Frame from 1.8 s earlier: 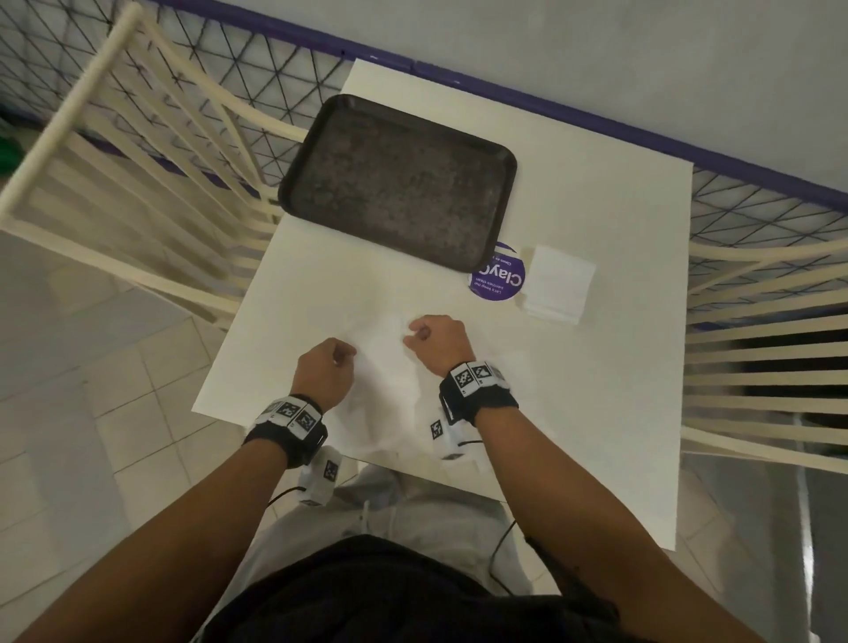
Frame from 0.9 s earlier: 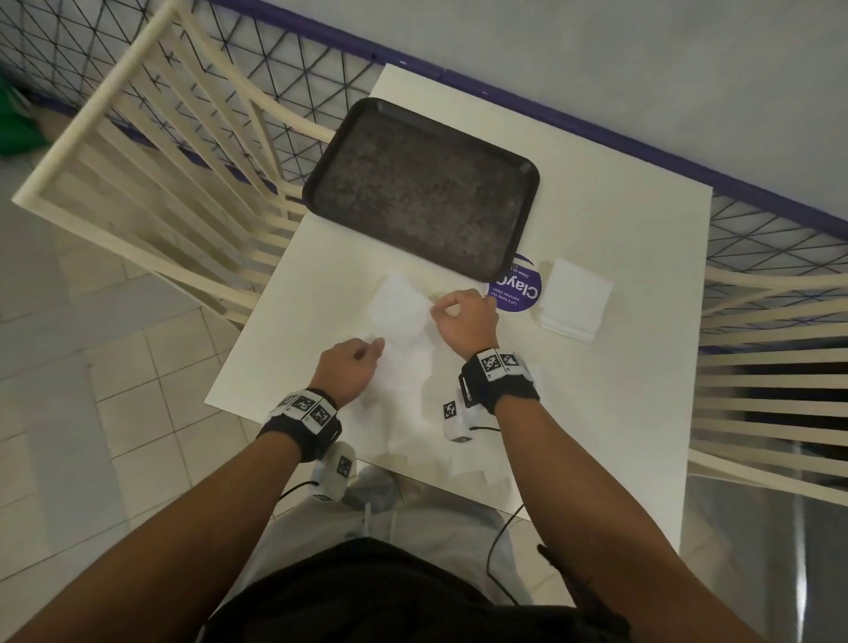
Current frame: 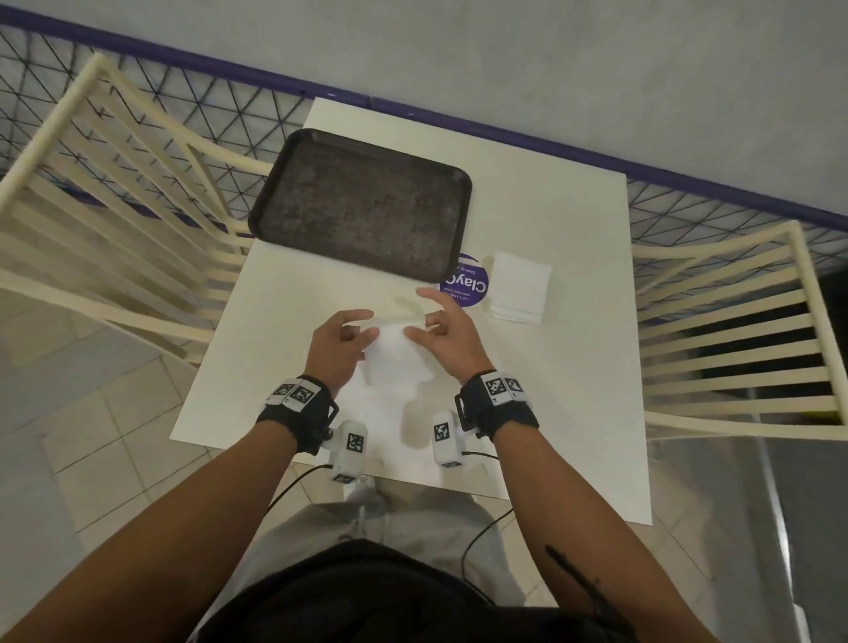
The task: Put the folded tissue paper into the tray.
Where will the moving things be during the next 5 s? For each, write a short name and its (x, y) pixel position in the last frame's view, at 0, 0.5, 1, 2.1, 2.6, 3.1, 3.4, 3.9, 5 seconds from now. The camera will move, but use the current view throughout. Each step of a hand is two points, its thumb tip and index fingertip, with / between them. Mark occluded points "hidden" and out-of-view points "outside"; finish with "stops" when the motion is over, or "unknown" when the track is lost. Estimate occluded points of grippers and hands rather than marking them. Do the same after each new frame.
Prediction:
white tissue paper: (394, 351) (390, 357) (392, 353) (467, 299) (520, 285) stops
white tissue paper: hidden hidden hidden hidden hidden hidden hidden (390, 391) (397, 367)
left hand: (373, 330)/(372, 318) (371, 330)/(374, 331) (373, 321)/(373, 327) (410, 296)/(409, 293) (386, 315)/(392, 320) (383, 312)/(389, 318) (368, 321)/(377, 325) (356, 369)/(359, 375) (384, 336)/(386, 322)
right hand: (408, 326)/(418, 296) (408, 325)/(410, 323) (416, 320)/(419, 328) (486, 299)/(496, 311) (538, 280)/(544, 288) (535, 280)/(558, 273) (508, 292)/(510, 284) (413, 367)/(431, 367) (413, 352)/(417, 333)

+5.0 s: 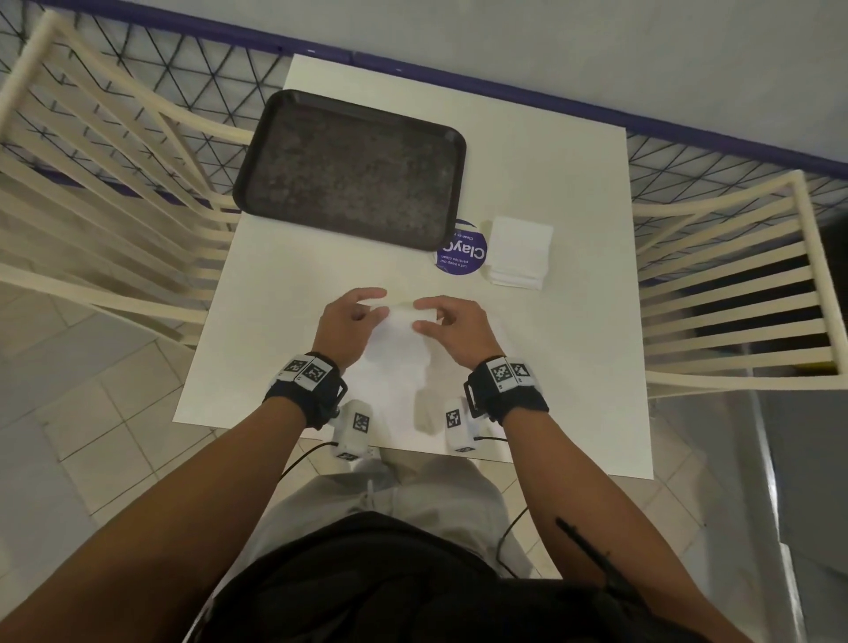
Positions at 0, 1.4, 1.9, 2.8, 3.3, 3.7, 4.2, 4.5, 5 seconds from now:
white tissue paper: (399, 339) (401, 321) (407, 305) (517, 250) stops
white tissue paper: hidden hidden hidden hidden hidden hidden (348, 372) (350, 364) (381, 323)
left hand: (384, 309)/(385, 294) (373, 291)/(375, 295) (376, 274)/(378, 274) (379, 287)/(387, 294) (370, 287)/(378, 294) (339, 315)/(345, 320) (309, 354)/(310, 349) (311, 347)/(307, 346) (354, 330)/(350, 331)
right hand: (415, 323)/(418, 303) (423, 290)/(421, 290) (427, 296)/(436, 297) (541, 242)/(546, 246) (537, 243)/(554, 237) (443, 286)/(444, 283) (356, 348)/(368, 351) (367, 340)/(371, 338) (405, 308)/(412, 309)

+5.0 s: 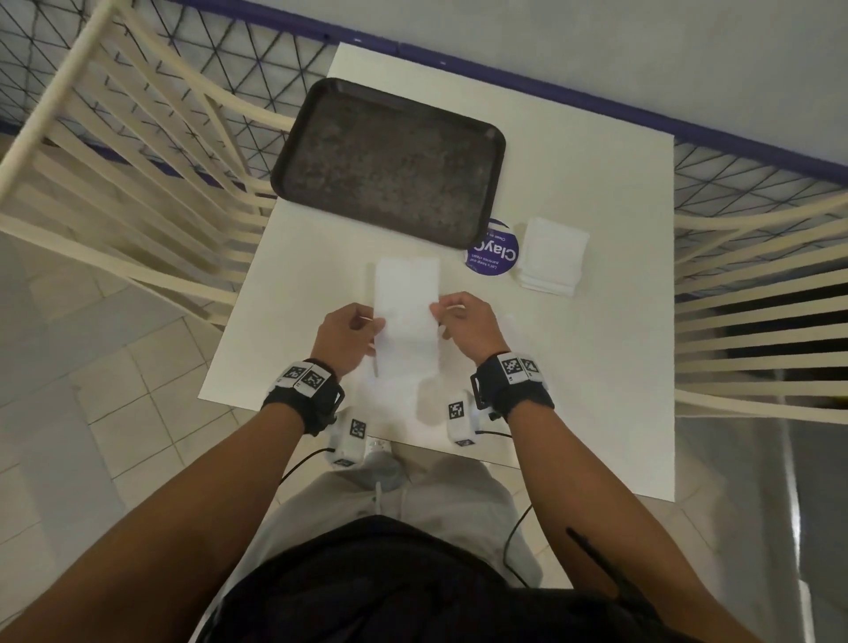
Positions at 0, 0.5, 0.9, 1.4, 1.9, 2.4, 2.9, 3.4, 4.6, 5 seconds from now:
white tissue paper: (407, 318) (436, 329) (441, 317) (439, 331) (425, 336) (424, 330) (449, 308) (562, 250) (554, 252) (554, 252)
left hand: (380, 323)/(376, 324) (410, 307)/(411, 310) (402, 315)/(416, 310) (412, 302)/(411, 303) (417, 302)/(418, 313) (398, 291)/(401, 296) (419, 272)/(421, 272) (413, 291)/(421, 300) (416, 328)/(420, 336) (418, 345)/(422, 356)
right hand: (433, 305)/(439, 307) (465, 308)/(471, 310) (476, 317)/(468, 312) (460, 312)/(464, 296) (429, 304)/(434, 308) (453, 299)/(456, 309) (471, 300)/(483, 307) (580, 248)/(589, 251) (492, 327)/(492, 330) (474, 354)/(478, 352)

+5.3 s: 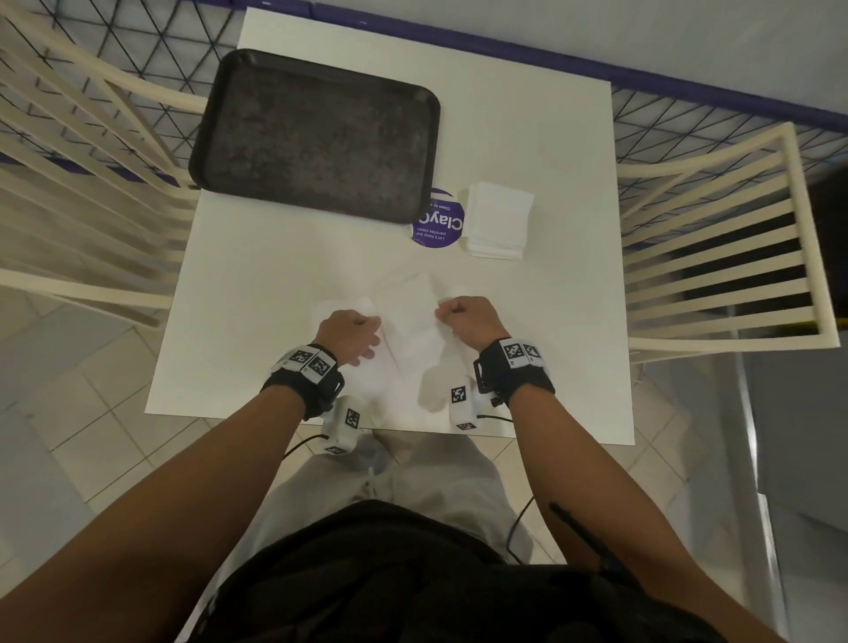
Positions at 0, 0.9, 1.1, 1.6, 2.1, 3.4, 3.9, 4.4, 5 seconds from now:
white tissue paper: (412, 325) (480, 303) (486, 294) (485, 277) (457, 298) (498, 210) stops
left hand: (377, 318)/(377, 334) (453, 291)/(443, 288) (459, 284)/(455, 278) (442, 270)/(455, 267) (435, 268)/(437, 266) (419, 253)/(420, 260) (394, 273)/(397, 278) (380, 270)/(387, 275) (339, 331)/(343, 333)
right hand: (437, 313)/(435, 316) (490, 282)/(515, 283) (503, 279)/(521, 280) (519, 274)/(509, 276) (486, 273)/(483, 259) (520, 213)/(525, 218) (522, 213)/(526, 215) (519, 221)/(517, 212) (393, 335)/(400, 332)

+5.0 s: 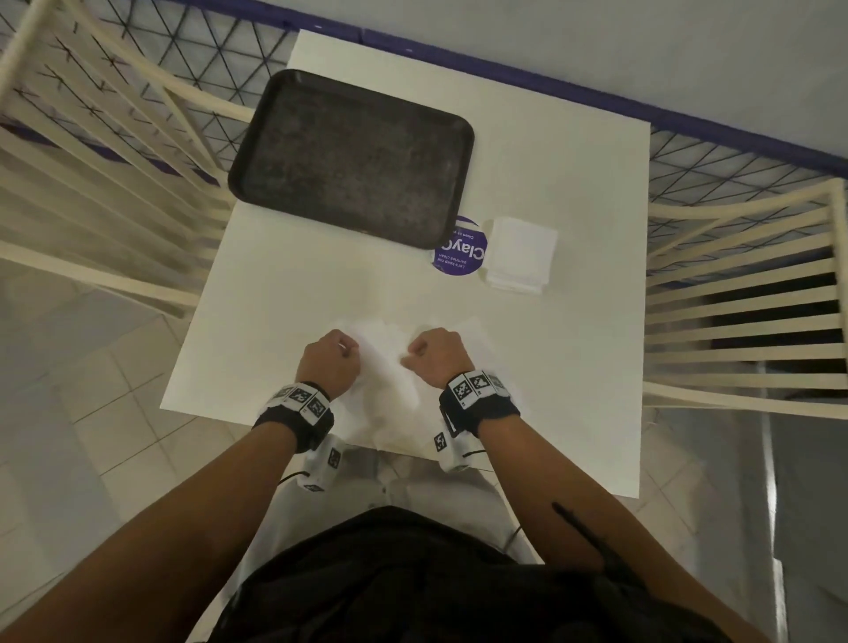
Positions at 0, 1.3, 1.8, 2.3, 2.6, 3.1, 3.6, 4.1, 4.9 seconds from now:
white tissue paper: (395, 371) (431, 319) (439, 319) (438, 332) (431, 331) (426, 321) (440, 310) (528, 248) (521, 252)
left hand: (350, 349)/(354, 351) (414, 304)/(409, 305) (406, 306)/(418, 303) (417, 301)/(417, 296) (421, 299)/(423, 301) (408, 284)/(408, 288) (418, 273)/(419, 272) (396, 299)/(408, 301) (387, 303)/(400, 304)
right hand: (402, 359)/(410, 356) (454, 319)/(465, 316) (477, 313)/(465, 303) (459, 302)/(460, 290) (429, 301)/(435, 304) (461, 296)/(457, 301) (460, 303)/(474, 310) (546, 244)/(558, 248) (534, 257)/(543, 243)

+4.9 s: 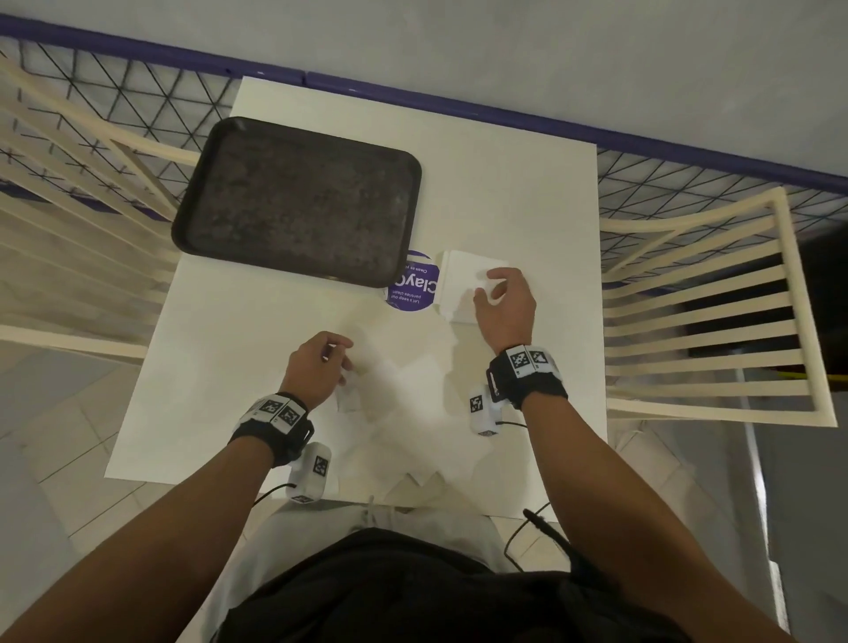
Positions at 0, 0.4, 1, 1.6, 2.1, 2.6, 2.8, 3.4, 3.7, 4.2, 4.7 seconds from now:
white tissue paper: hidden (363, 422) (339, 431) (379, 394) (371, 369) (370, 361) (370, 366) (370, 389) (361, 394) (366, 388) (369, 369)
left hand: (337, 348)/(350, 348) (323, 383)/(333, 384) (306, 397)/(313, 400) (353, 372)/(343, 392) (349, 371)/(350, 369) (333, 364)/(342, 353) (332, 366)/(344, 358) (345, 358)/(345, 352) (350, 359)/(352, 357) (338, 350)/(340, 350) (335, 337)/(338, 336)
right hand: (482, 292)/(489, 277) (370, 397)/(369, 394) (361, 419)/(355, 418) (398, 354)/(401, 347) (397, 361)/(403, 356) (412, 364)/(398, 359) (421, 359)/(401, 354) (388, 352)/(388, 340) (357, 360)/(364, 366) (394, 350)/(394, 354) (381, 353)/(396, 363)

